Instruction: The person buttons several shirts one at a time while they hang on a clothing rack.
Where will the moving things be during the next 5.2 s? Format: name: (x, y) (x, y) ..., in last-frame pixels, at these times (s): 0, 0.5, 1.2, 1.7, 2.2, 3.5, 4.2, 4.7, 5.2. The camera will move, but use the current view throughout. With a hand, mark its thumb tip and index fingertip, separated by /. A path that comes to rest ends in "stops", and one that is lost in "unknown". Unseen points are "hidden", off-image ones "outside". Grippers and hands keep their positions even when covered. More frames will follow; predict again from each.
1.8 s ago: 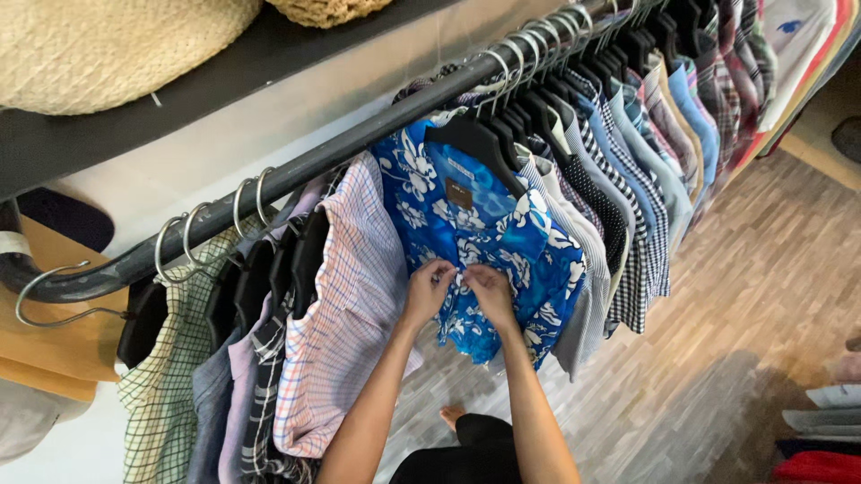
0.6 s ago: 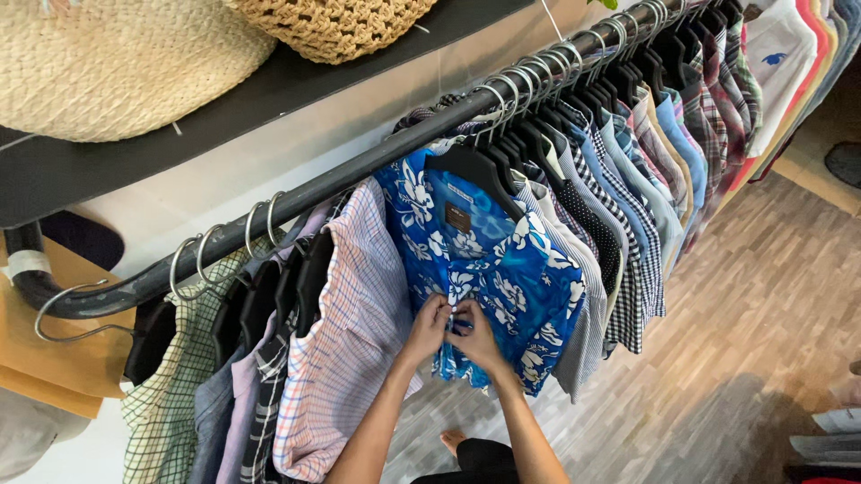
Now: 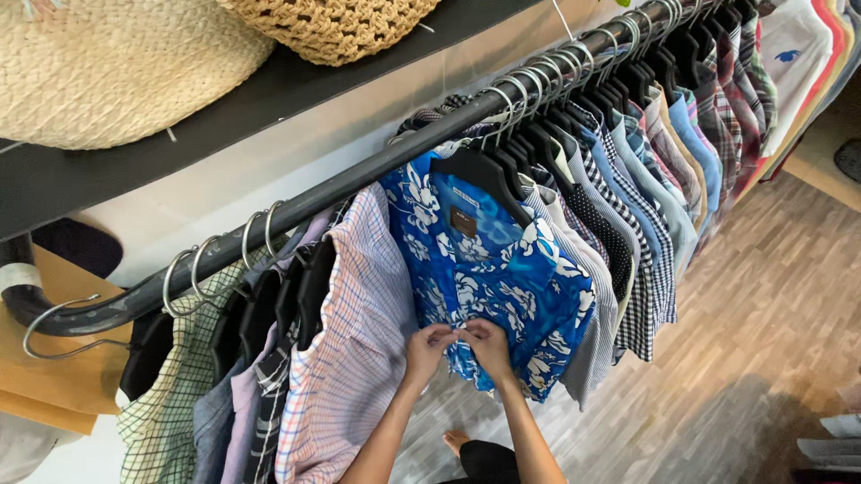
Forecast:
left hand: (459, 336)/(453, 329) (448, 332)/(445, 333) (450, 333)/(450, 335) (450, 336)/(451, 338) (452, 339)/(449, 338) (446, 359)/(442, 347) (441, 362)/(434, 353) (448, 361)/(442, 357) (448, 361)/(444, 361)
right hand: (455, 331)/(463, 322) (450, 335)/(455, 326) (455, 333)/(459, 328) (448, 345)/(453, 335) (447, 346)/(452, 339) (452, 360)/(454, 344) (449, 367)/(458, 359) (453, 362)/(458, 355) (457, 363)/(458, 357)

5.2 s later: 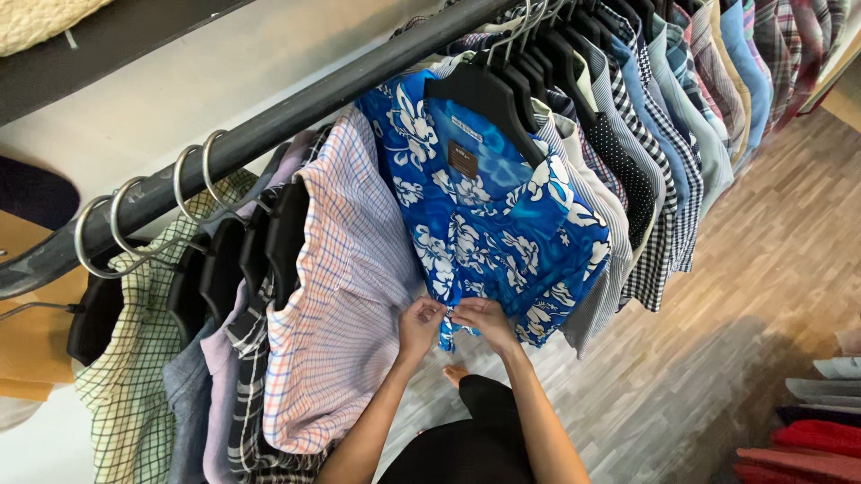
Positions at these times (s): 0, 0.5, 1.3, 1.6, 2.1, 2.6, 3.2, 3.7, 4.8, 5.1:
blue floral shirt: (486, 215) (487, 216) (486, 216) (485, 219) (487, 220) (484, 223) (380, 198) (354, 264) stops
gray-blue pinstriped shirt: hidden hidden hidden hidden hidden hidden (497, 232) (497, 232) (509, 218) (510, 216)
left hand: (446, 308)/(441, 308) (446, 310)/(442, 306) (448, 318)/(438, 304) (446, 319)/(443, 309) (445, 329)/(444, 328) (422, 355)/(426, 347) (472, 427)/(473, 423) (401, 290)/(368, 254) (467, 213)/(470, 210) (467, 213)/(471, 211)
right hand: (454, 311)/(457, 304) (449, 318)/(456, 306) (449, 320)/(450, 312) (446, 340)/(456, 303) (455, 330)/(460, 320) (503, 261)/(490, 247) (426, 310)/(420, 239) (369, 324)/(360, 291) (482, 218)/(481, 212) (484, 225)/(479, 216)

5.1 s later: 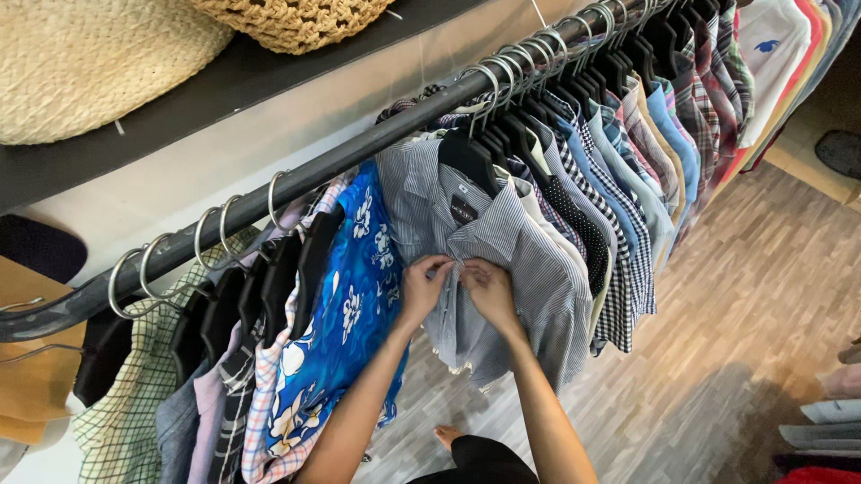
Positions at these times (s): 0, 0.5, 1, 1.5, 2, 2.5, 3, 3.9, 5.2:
left hand: (449, 262)/(452, 260) (450, 267)/(455, 266) (450, 271)/(449, 267) (449, 273)/(453, 272) (449, 300)/(448, 296) (447, 304)/(447, 304) (454, 313)/(447, 306) (448, 330)/(446, 324) (437, 339)/(441, 335)
right hand: (465, 273)/(460, 265) (457, 272)/(458, 265) (454, 279)/(460, 271) (446, 299)/(455, 286) (452, 304)/(456, 297) (450, 306)/(456, 298) (449, 314)/(453, 301) (445, 333)/(450, 326) (446, 343)/(449, 335)

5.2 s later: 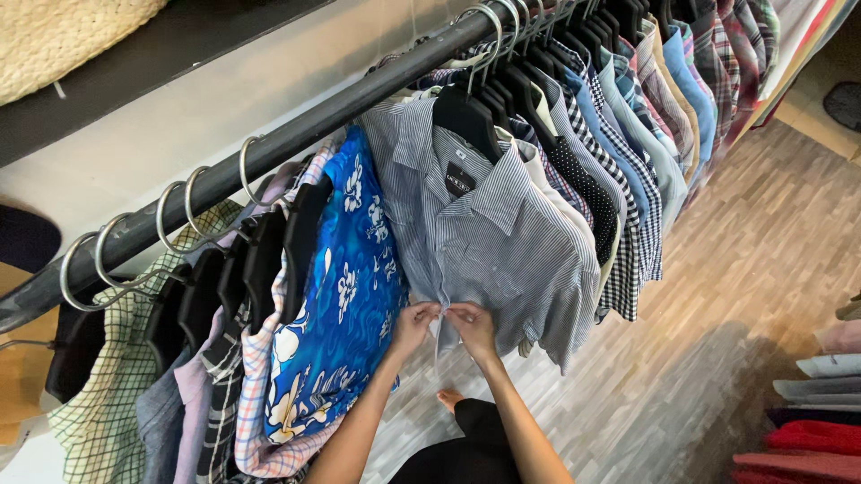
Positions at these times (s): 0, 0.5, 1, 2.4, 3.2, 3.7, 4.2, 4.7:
gray-blue pinstriped shirt: (479, 235) (481, 235) (480, 231) (482, 233) (481, 232) (481, 233) (478, 233) (459, 247)
left hand: (436, 310)/(440, 305) (435, 309)/(438, 313) (434, 315)/(447, 317) (440, 339)/(439, 333) (437, 338)/(436, 334) (440, 333)/(437, 331) (427, 329)/(432, 334) (437, 449)/(441, 445)
right hand: (445, 313)/(449, 305) (445, 314)/(444, 312) (439, 328)/(453, 306) (443, 338)/(449, 330) (444, 343)/(446, 330) (438, 339)/(441, 326) (438, 341)/(444, 324) (507, 244)/(537, 208)

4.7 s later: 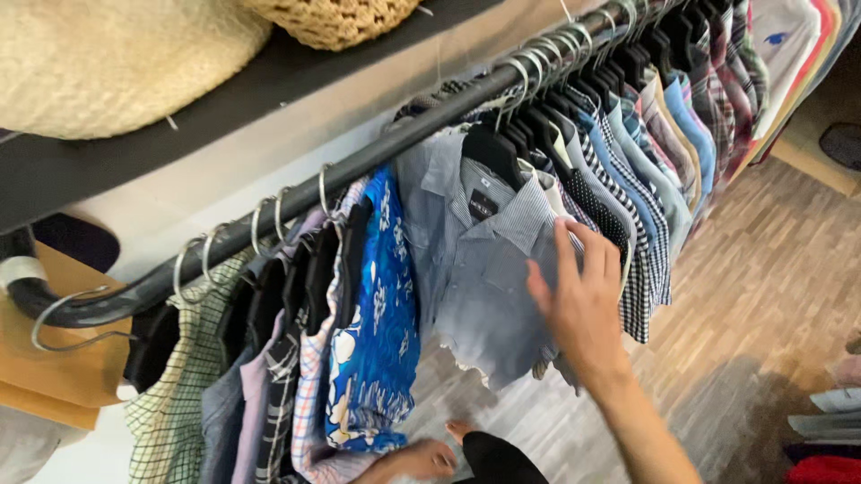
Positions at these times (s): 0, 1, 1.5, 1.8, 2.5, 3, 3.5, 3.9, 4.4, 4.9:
gray-blue pinstriped shirt: (487, 258) (349, 308) (367, 308) stops
cream shirt with dark stripes: hidden (469, 260) (489, 260) (494, 250) (496, 253) (498, 254) (494, 254) (493, 254) (495, 250) (503, 253)
left hand: (451, 471)/(455, 467) (404, 466)/(379, 422) (443, 293)/(433, 276) (469, 237)/(468, 224) (473, 227)/(473, 223) (477, 233)/(478, 231) (471, 234)/(472, 232) (470, 237)/(472, 234) (471, 252)/(472, 245) (490, 252)/(488, 248)
right hand: (530, 256)/(559, 222) (354, 411)/(359, 359) (499, 267)/(503, 245) (492, 259)/(496, 241) (490, 233)/(489, 238) (490, 241)/(485, 239) (481, 239)/(484, 238) (467, 266)/(484, 250) (482, 253)/(483, 249) (500, 258)/(501, 252)

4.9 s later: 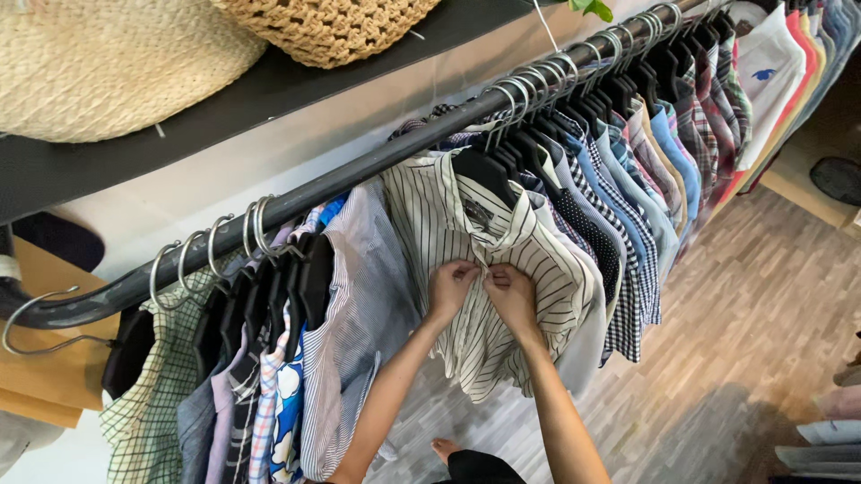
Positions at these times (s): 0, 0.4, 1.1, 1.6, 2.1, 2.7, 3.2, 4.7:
left hand: (478, 270)/(476, 266) (475, 270)/(474, 268) (468, 284)/(470, 282) (460, 290)/(465, 291) (462, 304)/(464, 297) (461, 307)/(462, 299) (454, 318)/(452, 316) (445, 325)/(448, 327)
right hand: (487, 277)/(489, 271) (489, 273)/(488, 270) (478, 289)/(474, 279) (471, 293)/(472, 285) (470, 313)/(471, 301) (472, 318)/(469, 309) (467, 320)/(471, 311) (459, 338)/(459, 322)

